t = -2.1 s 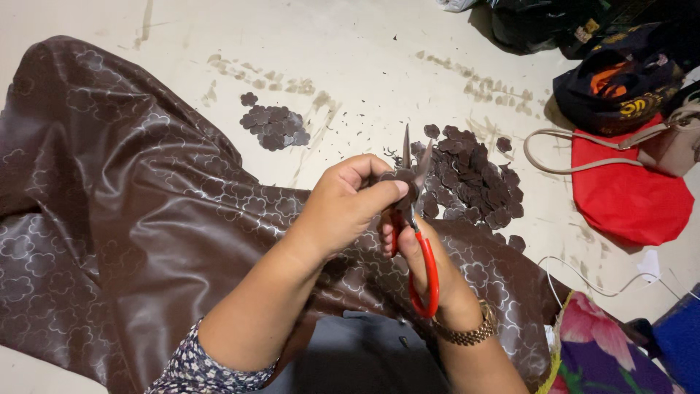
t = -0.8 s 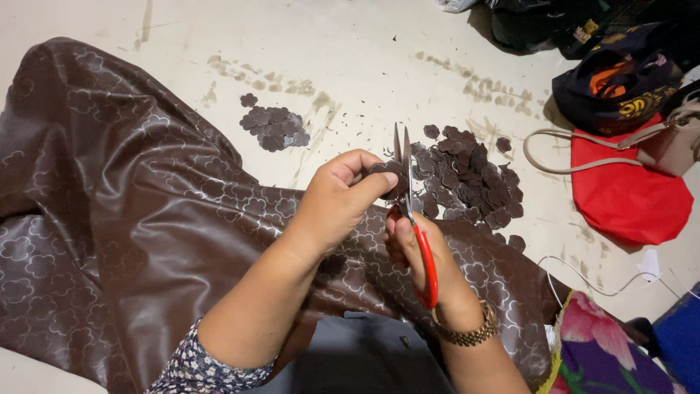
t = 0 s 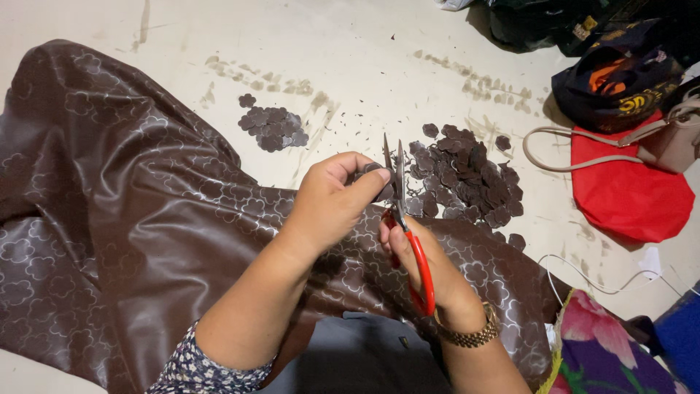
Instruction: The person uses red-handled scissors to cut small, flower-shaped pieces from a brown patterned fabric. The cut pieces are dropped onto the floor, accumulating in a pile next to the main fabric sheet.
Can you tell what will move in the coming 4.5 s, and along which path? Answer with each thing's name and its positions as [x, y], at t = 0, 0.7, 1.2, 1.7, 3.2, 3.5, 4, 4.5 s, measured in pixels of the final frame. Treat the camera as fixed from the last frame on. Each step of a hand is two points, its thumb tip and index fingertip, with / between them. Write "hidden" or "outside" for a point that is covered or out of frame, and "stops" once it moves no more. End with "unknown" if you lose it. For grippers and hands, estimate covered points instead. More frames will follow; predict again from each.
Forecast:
small brown flower-shaped fabric piece: [378, 180] [371, 170] [370, 170] [367, 166] [366, 170] [364, 171] [364, 177] [370, 183]
left hand: [383, 174]/[384, 181] [382, 172]/[385, 169] [380, 174]/[379, 179] [377, 171]/[379, 166] [370, 181]/[354, 155] [367, 182]/[350, 157] [368, 188]/[352, 165] [373, 188]/[362, 170]
right hand: [394, 228]/[384, 244] [398, 222]/[389, 241] [394, 232]/[381, 247] [392, 224]/[388, 244] [392, 237]/[387, 255] [391, 238]/[387, 257] [387, 242]/[383, 255] [384, 248]/[377, 253]

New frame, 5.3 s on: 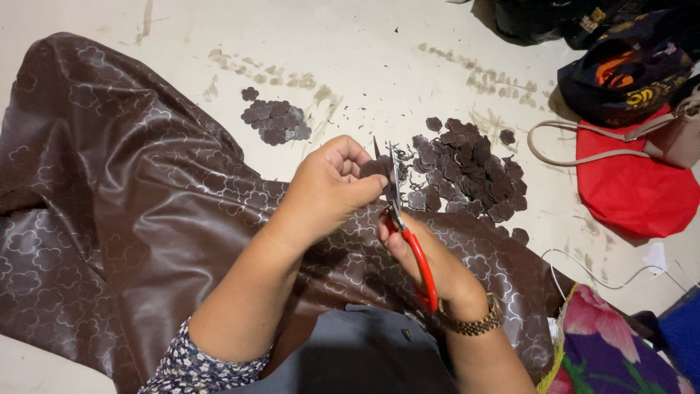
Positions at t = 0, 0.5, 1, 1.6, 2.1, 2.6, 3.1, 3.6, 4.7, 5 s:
red-handled scissors: [398, 220] [401, 219] [401, 220] [404, 219] [409, 220] [410, 218] [414, 211] [409, 211] [404, 210] [398, 213]
small brown flower-shaped fabric piece: [376, 173] [381, 173] [381, 175] [386, 176] [390, 176] [395, 180] [399, 176] [389, 174] [376, 168] [372, 170]
left hand: [383, 179]/[372, 171] [384, 178]/[375, 170] [386, 182]/[383, 178] [390, 182]/[388, 179] [391, 181]/[388, 177] [394, 183]/[392, 183] [400, 178]/[390, 184] [389, 173]/[381, 178] [378, 165]/[379, 170] [375, 169]/[376, 173]
right hand: [389, 235]/[385, 241] [399, 242]/[379, 242] [392, 239]/[379, 233] [402, 240]/[376, 227] [405, 241]/[383, 236] [407, 231]/[382, 231] [409, 220]/[389, 228] [404, 220]/[392, 237] [398, 216]/[389, 238] [396, 223]/[386, 242]

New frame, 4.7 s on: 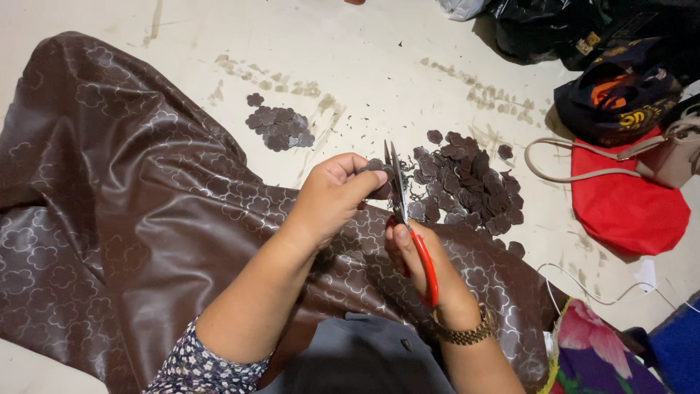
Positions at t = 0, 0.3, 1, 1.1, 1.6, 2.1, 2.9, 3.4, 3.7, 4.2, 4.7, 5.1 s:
small brown flower-shaped fabric piece: [378, 177] [375, 179] [370, 177] [370, 175] [376, 166] [375, 169] [374, 164] [376, 168] [375, 168] [379, 174] [385, 181] [386, 183]
left hand: [381, 175]/[382, 179] [377, 178]/[378, 182] [375, 180]/[378, 181] [375, 178]/[378, 181] [387, 177]/[393, 177] [383, 181]/[388, 180] [377, 173]/[376, 182] [378, 181]/[374, 191] [378, 180]/[377, 188] [380, 185]/[380, 188] [386, 189]/[387, 185] [389, 185]/[388, 186]
right hand: [399, 225]/[389, 247] [397, 232]/[386, 251] [394, 234]/[391, 253] [393, 233]/[391, 254] [396, 226]/[386, 246] [395, 227]/[387, 246] [393, 229]/[388, 251] [394, 234]/[385, 251] [396, 231]/[386, 252] [393, 238]/[382, 252] [399, 240]/[377, 243] [400, 241]/[377, 247]

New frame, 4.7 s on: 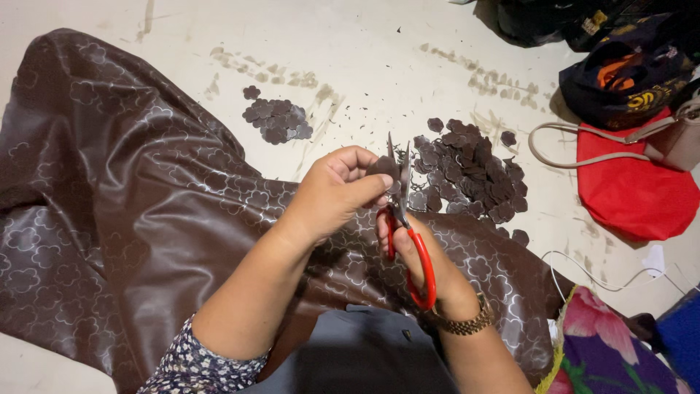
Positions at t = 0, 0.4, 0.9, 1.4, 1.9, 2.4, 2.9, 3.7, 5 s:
small brown flower-shaped fabric piece: [384, 172] [385, 174] [396, 180] [393, 179] [380, 170] [376, 174] stops
left hand: [385, 180]/[387, 175] [388, 176]/[388, 177] [395, 182]/[394, 185] [395, 182]/[392, 189] [382, 174]/[386, 180] stops
right hand: [399, 231]/[378, 235] [400, 232]/[378, 239] [405, 223]/[384, 234] [404, 217]/[384, 233] [397, 226]/[380, 241] [394, 224]/[378, 241] stops

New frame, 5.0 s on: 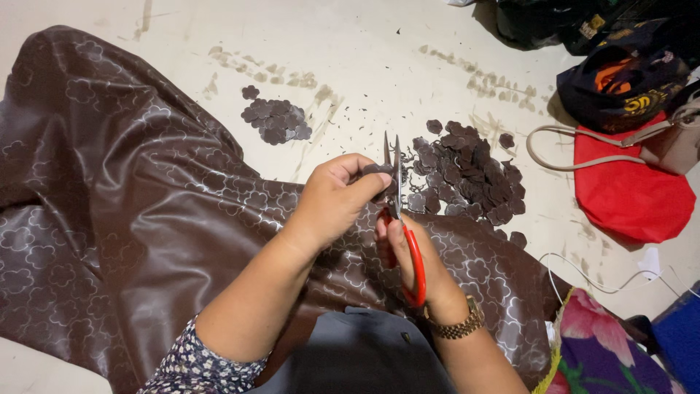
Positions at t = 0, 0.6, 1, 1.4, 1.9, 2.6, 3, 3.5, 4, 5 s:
small brown flower-shaped fabric piece: [380, 178] [372, 170] [364, 164] [360, 159] [364, 163] [364, 156] [367, 162] [364, 162] [368, 167] [371, 168]
left hand: [384, 179]/[386, 182] [377, 173]/[379, 175] [373, 169]/[376, 172] [368, 164]/[372, 168] [374, 168]/[377, 171] [370, 165]/[370, 165] [373, 172]/[372, 172] stops

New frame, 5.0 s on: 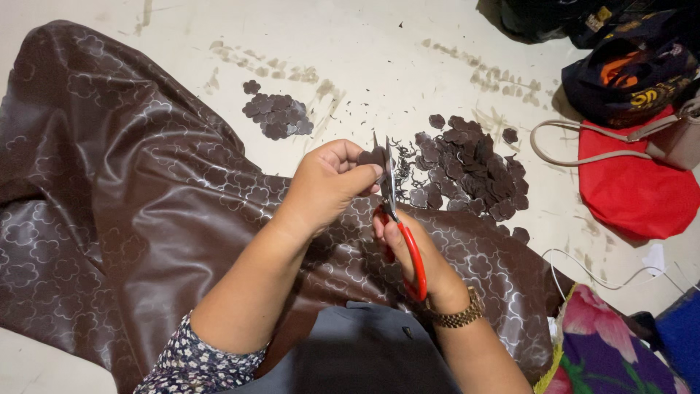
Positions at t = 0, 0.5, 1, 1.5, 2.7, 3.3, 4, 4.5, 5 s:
small brown flower-shaped fabric piece: [372, 163] [380, 169] [385, 176] [384, 174] [388, 181] [384, 177] [389, 175] [377, 171] [371, 172]
left hand: [376, 169]/[374, 167] [383, 173]/[382, 174] [385, 176]/[387, 177] [385, 175]/[387, 176] [389, 184]/[386, 188] [387, 176]/[388, 179] [389, 173]/[390, 177] [381, 171]/[384, 168] [374, 169]/[376, 171]
right hand: [389, 223]/[380, 238] [395, 230]/[369, 230] [395, 232]/[369, 222] [395, 232]/[371, 217] [400, 229]/[376, 232] stops

